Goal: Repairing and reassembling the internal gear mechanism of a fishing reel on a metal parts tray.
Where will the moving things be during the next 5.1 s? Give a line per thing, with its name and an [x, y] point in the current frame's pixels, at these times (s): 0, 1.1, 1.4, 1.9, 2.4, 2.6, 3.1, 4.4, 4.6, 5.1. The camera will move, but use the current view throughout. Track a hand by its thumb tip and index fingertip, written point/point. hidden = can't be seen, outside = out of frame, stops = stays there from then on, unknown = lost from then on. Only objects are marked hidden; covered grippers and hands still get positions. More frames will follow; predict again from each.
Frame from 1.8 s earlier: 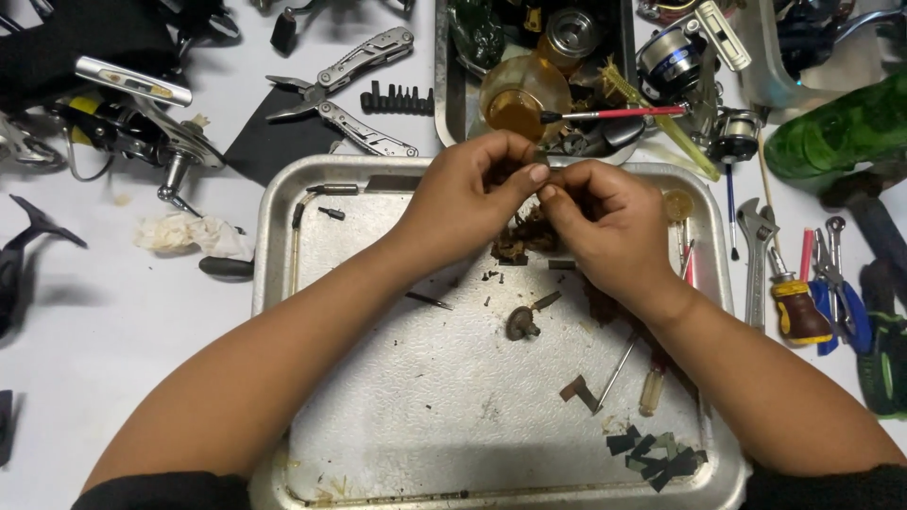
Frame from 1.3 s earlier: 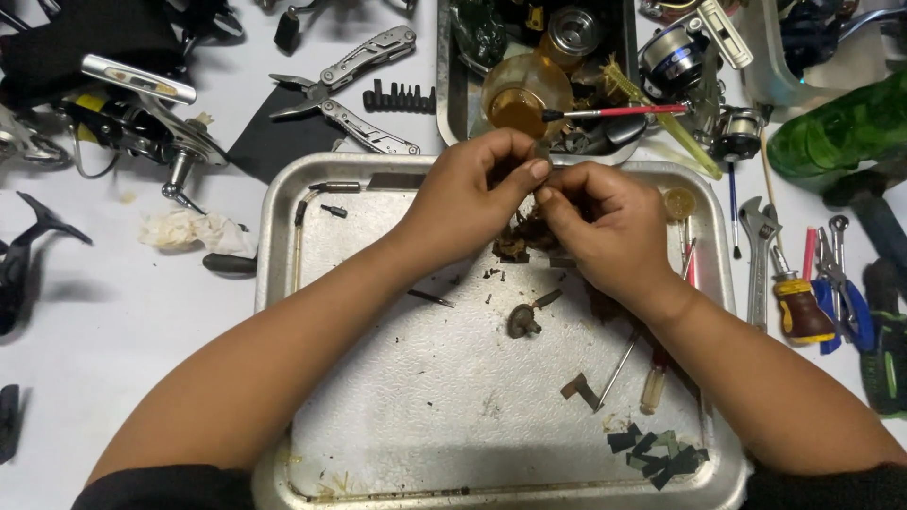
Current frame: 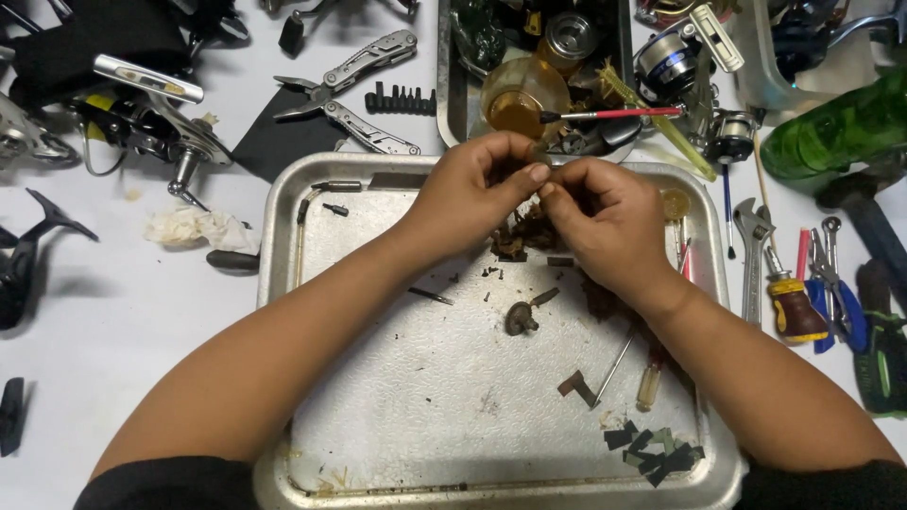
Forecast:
small dark sandpaper strip: [540, 153] [544, 157] [543, 156] [541, 150] [507, 106] [519, 117] [537, 145] [538, 151] [544, 164] [544, 173]
left hand: [547, 169]/[550, 167] [546, 165]/[545, 163] [546, 167]/[545, 167] [544, 160]/[548, 165] [515, 117]/[514, 125] [527, 140]/[516, 138] [529, 152]/[531, 145] [538, 161]/[539, 164] [541, 180]/[543, 170] [540, 181]/[541, 173]
right hand: [548, 184]/[548, 191] [549, 184]/[551, 191] [549, 184]/[548, 190] [544, 189]/[545, 194] [554, 178]/[550, 188] [562, 171]/[557, 181] [558, 176]/[555, 182] [547, 178]/[538, 194] [551, 179]/[544, 200] [556, 179]/[549, 207]

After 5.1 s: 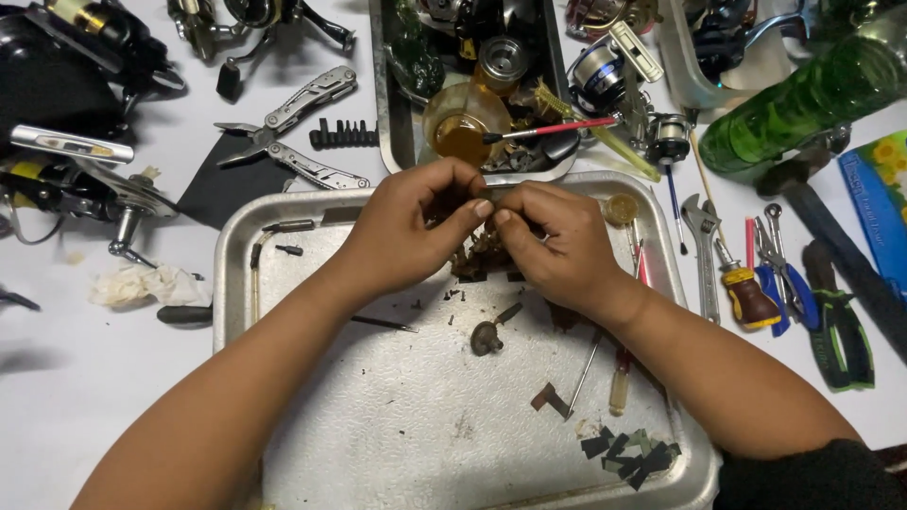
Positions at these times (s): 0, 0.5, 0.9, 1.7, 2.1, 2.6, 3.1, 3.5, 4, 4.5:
small dark sandpaper strip: [486, 195] [481, 184] [494, 200] [492, 194] [490, 190] [480, 176] [486, 180] [490, 181] [487, 179] [483, 177]
left hand: [483, 204]/[483, 196] [482, 194]/[489, 200] [486, 209]/[489, 207] [484, 203]/[489, 205] [482, 197]/[486, 190] [480, 184]/[485, 186] [490, 198]/[493, 186] [492, 199]/[490, 186] [482, 190]/[483, 180] [479, 189]/[485, 185]
right hand: [497, 202]/[495, 228] [497, 207]/[498, 235] [509, 192]/[506, 220] [507, 191]/[505, 201] [508, 197]/[507, 201] [486, 211]/[492, 213] [499, 200]/[499, 198] [493, 204]/[495, 203] [499, 201]/[502, 202] [493, 203]/[492, 205]

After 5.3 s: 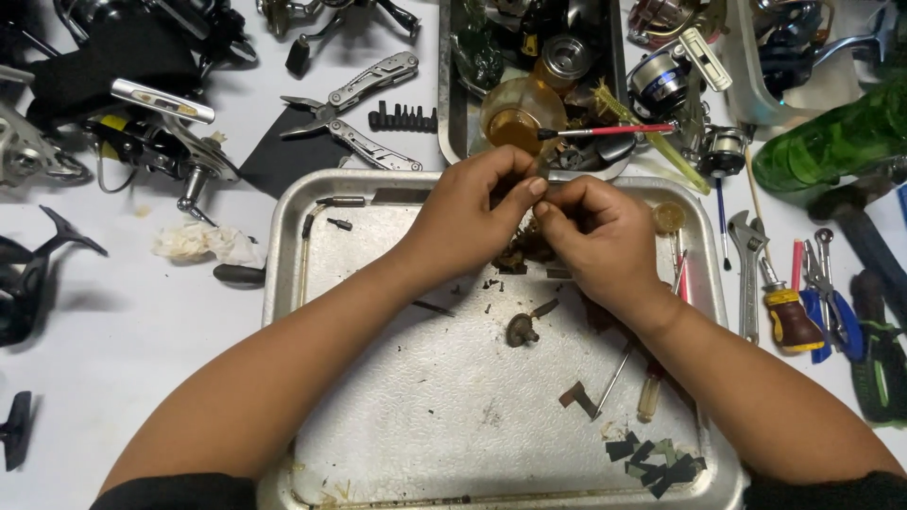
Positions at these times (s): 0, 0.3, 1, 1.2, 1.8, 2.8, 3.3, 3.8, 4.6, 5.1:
small dark sandpaper strip: [541, 171] [538, 175] [538, 178] [534, 172] [526, 168] [491, 141] [498, 235] [494, 237] stops
small metal pinion gear: hidden hidden hidden hidden hidden [555, 178] [558, 171] [550, 181] [553, 182] [527, 162]
left hand: [539, 186]/[539, 184] [536, 187]/[540, 183] [539, 190]/[542, 186] [535, 185]/[538, 196] [533, 179]/[540, 192] [514, 155]/[524, 159] [518, 257]/[509, 249] [544, 203]/[547, 172] [542, 189]/[549, 173] [525, 171]/[523, 166]
right hand: [539, 203]/[544, 207] [543, 202]/[545, 204] [546, 205]/[548, 207] [539, 210]/[542, 211] [539, 209]/[545, 216] [561, 182]/[554, 188] [558, 181]/[558, 179] [552, 188]/[554, 186] [561, 181]/[559, 191] [588, 199]/[576, 192]

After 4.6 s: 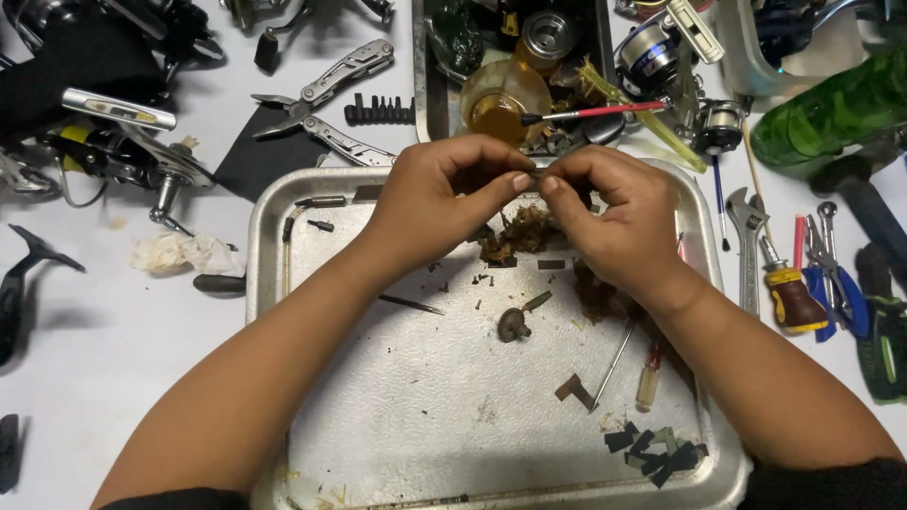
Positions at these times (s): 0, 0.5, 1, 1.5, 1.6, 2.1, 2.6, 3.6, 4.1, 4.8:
red-handled small brush: [592, 112] [592, 112] [592, 112] [596, 114] [595, 112] [590, 93] [602, 77] [565, 100] [571, 89] [580, 89]
small metal pinion gear: [534, 174] [507, 154] [517, 171] [460, 109] [451, 99] [466, 81] [495, 69] [499, 94] [500, 82] [509, 71]
left hand: [523, 182]/[529, 165] [505, 164]/[503, 158] [506, 181]/[514, 161] [459, 126]/[452, 108] [449, 122]/[440, 101] [470, 106]/[468, 60] [488, 90]/[491, 40] [497, 100]/[495, 55] [491, 97]/[502, 63] [508, 86]/[509, 69]
right hand: [543, 172]/[542, 183] [573, 190]/[559, 183] [549, 241]/[550, 228] [587, 128]/[598, 111] [579, 125]/[588, 113] [577, 98]/[582, 82] [587, 68]/[579, 60] [559, 115]/[554, 88] [566, 96]/[564, 77] [577, 90]/[568, 76]

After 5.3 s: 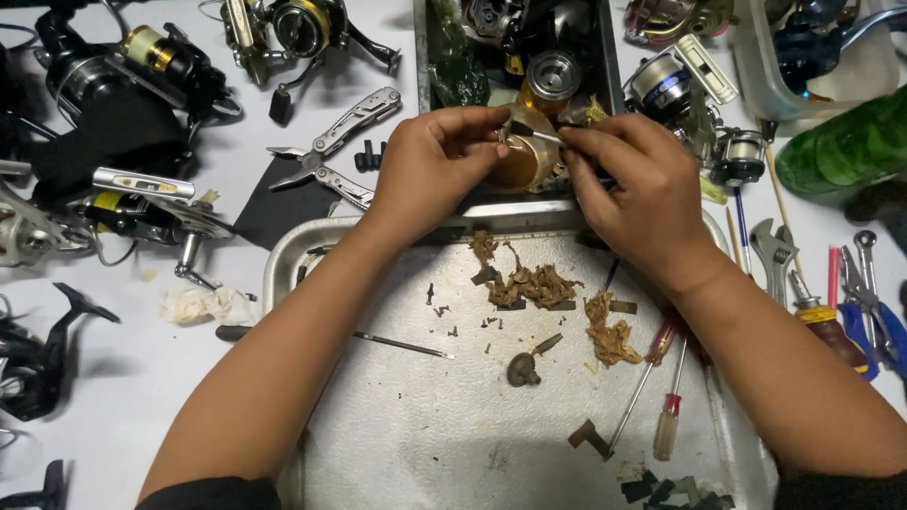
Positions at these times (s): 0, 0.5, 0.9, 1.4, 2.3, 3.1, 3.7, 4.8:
red-handled small brush: [577, 146] [570, 151] [575, 143] [569, 149] [579, 145] [587, 136] [653, 102] [604, 154]
small metal pinion gear: [505, 136] [507, 149] [505, 147] [506, 154] [509, 153] [508, 148] [504, 139] [498, 85]
left hand: [507, 150]/[507, 111] [508, 165]/[512, 117] [507, 165]/[513, 119] [507, 167]/[516, 126] [511, 175]/[523, 137] [507, 168]/[501, 146] [504, 159]/[505, 122] [494, 87]/[502, 76]
right hand: [570, 147]/[560, 137] [567, 157]/[558, 150] [578, 146]/[565, 143] [561, 150]/[558, 147] [574, 140]/[569, 141] [576, 140]/[579, 133] [638, 107]/[633, 95] [495, 277]/[521, 266]

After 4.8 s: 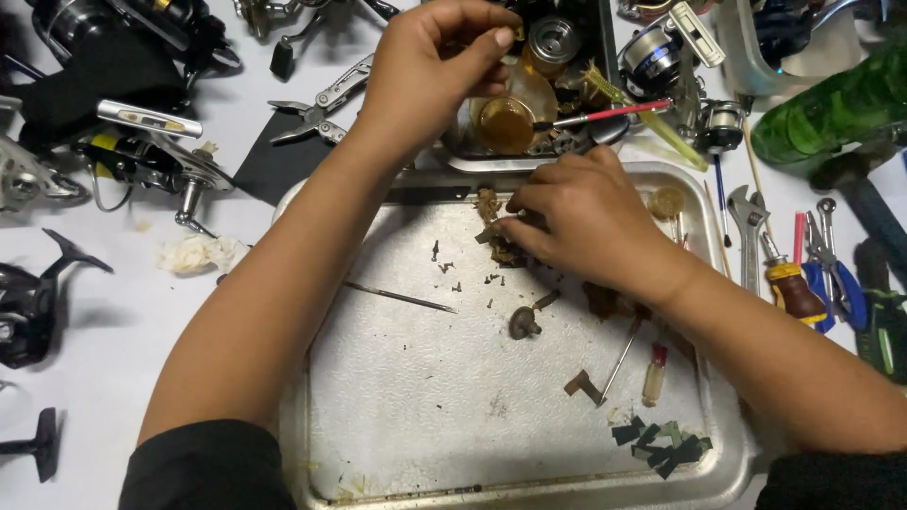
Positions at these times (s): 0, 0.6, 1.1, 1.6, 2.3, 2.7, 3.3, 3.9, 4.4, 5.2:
small dark sandpaper strip: [489, 232] [546, 183] [543, 167] [554, 156] [550, 162] [548, 169] [530, 163] [540, 160] [539, 157] [536, 152]
small metal pinion gear: [513, 33] [522, 123] [529, 155] [535, 163] [541, 164] [550, 158] [532, 172] hidden hidden hidden
left hand: [510, 34]/[517, 25] [523, 143]/[523, 105] [516, 158]/[521, 140] [520, 177]/[523, 143] [531, 182]/[533, 158] [541, 198]/[542, 154] [525, 161]/[526, 146] [528, 172]/[528, 153] [531, 169]/[536, 161] [536, 164]/[540, 156]
right hand: [500, 230]/[524, 221] [545, 198]/[555, 187] [544, 177]/[550, 165] [565, 163]/[575, 160] [553, 169]/[562, 140] [550, 166]/[557, 140] [532, 182]/[530, 164] [539, 185]/[539, 179] stops

